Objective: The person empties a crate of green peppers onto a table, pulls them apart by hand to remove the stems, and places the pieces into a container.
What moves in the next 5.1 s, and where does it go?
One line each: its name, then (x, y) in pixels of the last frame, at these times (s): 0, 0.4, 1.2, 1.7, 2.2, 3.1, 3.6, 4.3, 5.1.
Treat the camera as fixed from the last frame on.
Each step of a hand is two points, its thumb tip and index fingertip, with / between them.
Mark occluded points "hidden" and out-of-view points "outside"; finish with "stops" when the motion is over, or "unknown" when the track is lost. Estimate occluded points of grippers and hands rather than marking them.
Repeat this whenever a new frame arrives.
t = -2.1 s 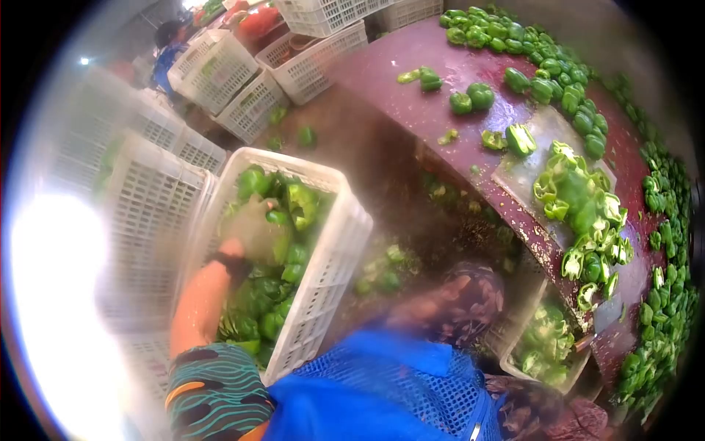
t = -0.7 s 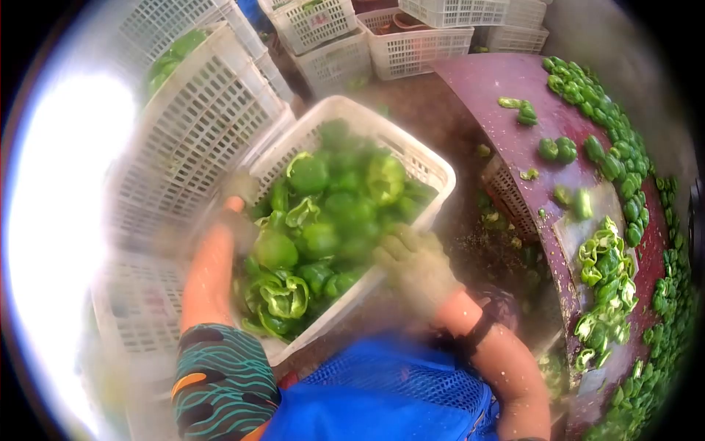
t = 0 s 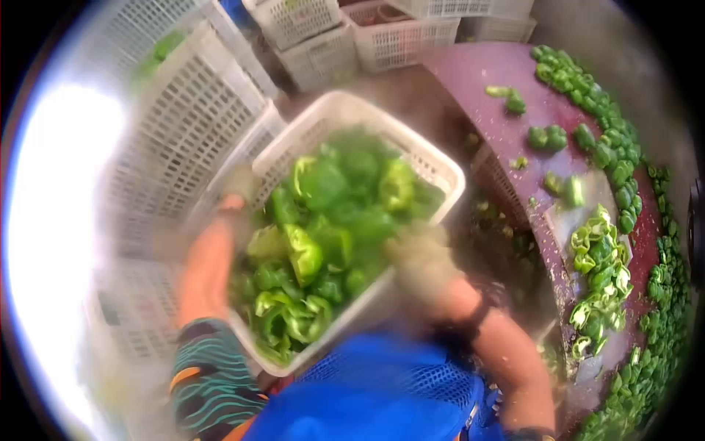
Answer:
left hand: (261, 180)/(253, 173) (259, 167)/(257, 164) (266, 171)/(258, 160) (354, 266)/(373, 234) (344, 270)/(356, 241) (424, 209)/(435, 177) (413, 203)/(424, 176) (328, 219)/(333, 180) (340, 308)/(360, 269)
right hand: (402, 264)/(400, 254) (398, 259)/(400, 245) (395, 261)/(393, 252) (401, 256)/(397, 252) (441, 267)/(431, 261) (526, 337)/(527, 328) (517, 329)/(517, 319) (505, 334)/(507, 327) (495, 336)/(497, 331)

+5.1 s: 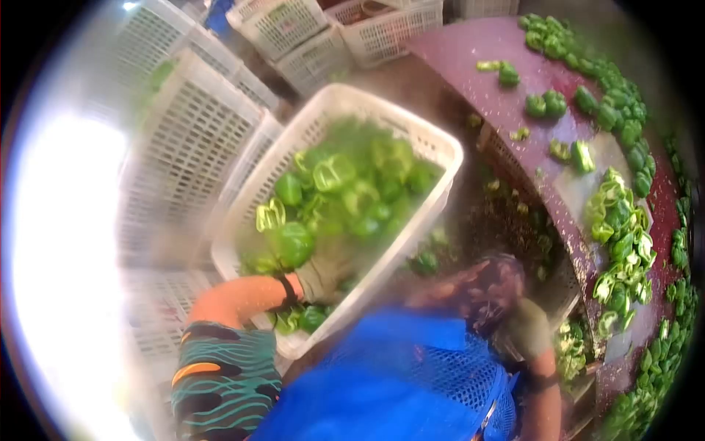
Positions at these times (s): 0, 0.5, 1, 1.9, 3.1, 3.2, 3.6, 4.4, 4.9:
green pepper half: hidden hidden hidden (608, 324) (604, 345) (604, 346) (613, 342) (619, 318) (619, 313)
left hand: (351, 297)/(367, 258) (306, 254)/(276, 233) (410, 241)/(413, 208) (614, 320)/(616, 318) (613, 342)/(618, 340) (615, 343)/(618, 340) (607, 341)/(616, 344) (612, 324)/(628, 313) (611, 320)/(626, 309)
right hand: (510, 316)/(512, 310) (513, 321)/(514, 312) (560, 340)/(562, 334) (610, 329)/(610, 323) (609, 343)/(606, 344) (609, 345)/(608, 346) (613, 353)/(613, 348) (626, 348)/(628, 345) (628, 318)/(625, 318)

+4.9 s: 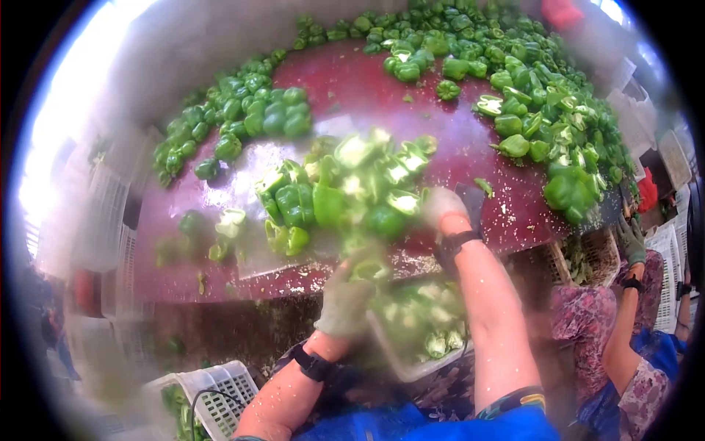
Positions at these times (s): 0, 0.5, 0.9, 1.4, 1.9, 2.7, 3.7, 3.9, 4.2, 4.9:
green pepper half: (367, 270) (365, 287) hidden hidden hidden (387, 298) (369, 310) (361, 300) (326, 296) hidden
green pepper half: (427, 201) (400, 271) (380, 307) (398, 297) (396, 293) (388, 279) (375, 292) (360, 283) (325, 279) hidden
green pepper half: (403, 202) (403, 202) (403, 202) (403, 202) (403, 202) (403, 202) (403, 202) (403, 202) (402, 206) (393, 294)
left hand: (368, 287)/(371, 251) (379, 276)/(384, 257) (378, 289)/(389, 283) (397, 297)/(403, 281) (398, 309)/(401, 281) (381, 296)/(381, 260) (372, 309)/(375, 275) (347, 305)/(348, 269) (317, 301)/(310, 262) (157, 413)/(140, 396)
right hand: (423, 204)/(427, 203) (408, 278)/(402, 271) (383, 317)/(390, 309) (409, 304)/(408, 294) (415, 299)/(415, 286) (420, 297)/(416, 291) (414, 258)/(413, 249) (417, 205)/(412, 194) (403, 215)/(401, 207) (376, 332)/(381, 299)

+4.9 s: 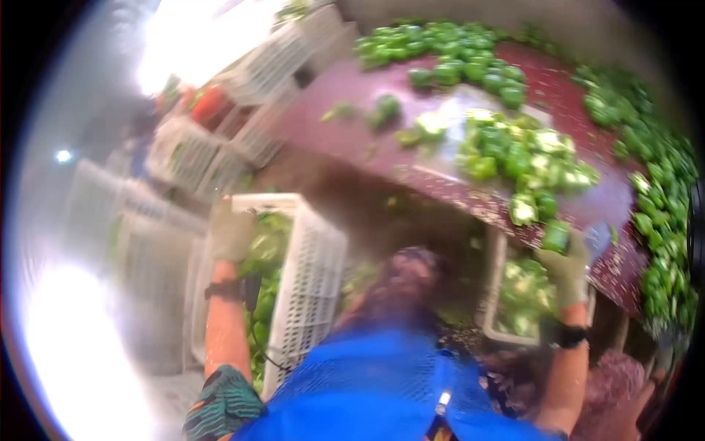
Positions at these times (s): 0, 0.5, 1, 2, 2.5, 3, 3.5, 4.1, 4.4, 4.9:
green pepper half: (556, 237) (518, 243) (521, 258) (519, 260) (527, 246) (528, 246) (529, 249) (532, 252) (532, 253) (535, 235)
left hand: (253, 213)/(249, 186) (531, 231)/(538, 217) (546, 244)/(555, 237) (542, 251)/(550, 243) (532, 232)/(539, 233) (536, 241)/(549, 226) (534, 237)/(549, 224) (541, 236)/(552, 224) (534, 237)/(547, 221) (550, 239)/(568, 222)
right hand: (541, 251)/(553, 232) (525, 258)/(529, 232) (528, 258)/(533, 249) (533, 265)/(534, 256) (535, 261)/(540, 255) (543, 252)/(546, 252) (543, 262)/(546, 260) (559, 253)/(555, 243) (548, 264)/(549, 253) (560, 245)/(560, 233)

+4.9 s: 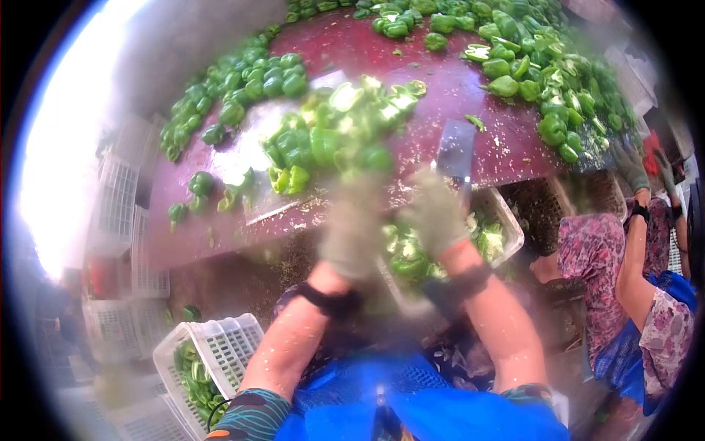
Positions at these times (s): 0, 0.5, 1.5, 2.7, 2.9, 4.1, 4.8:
green pepper half: (361, 215) (316, 203) (330, 244) hidden hidden (330, 195) (184, 275)
green pepper half: (354, 184) (354, 184) (346, 217) (375, 226) (374, 225) (339, 189) (186, 268)
left hand: (376, 209)/(379, 178) (315, 202)/(309, 170) (336, 217)/(341, 191) (382, 222)/(385, 206) (379, 220)/(382, 206) (327, 198)/(333, 179) (181, 274)/(177, 259)
right hand: (395, 201)/(391, 188) (378, 194)/(378, 183) (356, 234)/(353, 208) (376, 228)/(382, 220) (380, 229)/(385, 223) (422, 204)/(422, 188) (369, 168)/(373, 151)

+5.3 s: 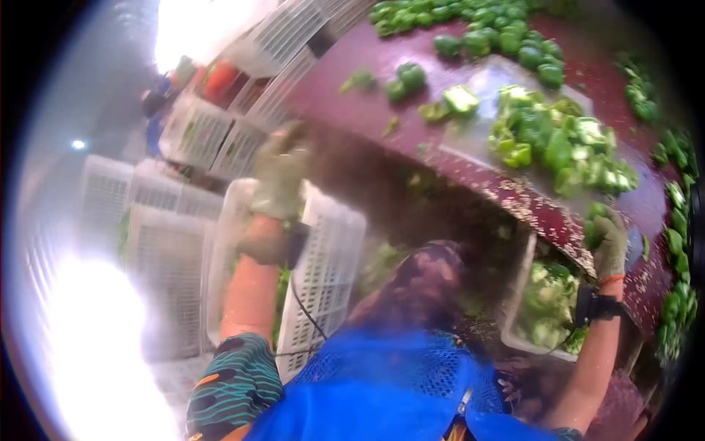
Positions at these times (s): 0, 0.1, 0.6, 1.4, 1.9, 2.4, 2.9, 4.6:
dark green pepper half: (596, 225) (587, 239) (561, 273) (565, 245) (568, 254) (575, 260) (566, 252) (579, 264)
left hand: (312, 155)/(308, 131) (437, 177)/(445, 150) (568, 290)/(585, 262) (572, 236)/(581, 225) (575, 255)/(581, 240) (586, 279)/(592, 250) (577, 269)/(586, 249) (568, 256)/(597, 234)
right hand: (597, 218)/(592, 205) (606, 231)/(591, 217) (594, 262)/(594, 261) (567, 280)/(575, 248) (569, 280)/(578, 259) (566, 291)/(573, 273) (547, 278)/(553, 263) (617, 273)/(615, 254)

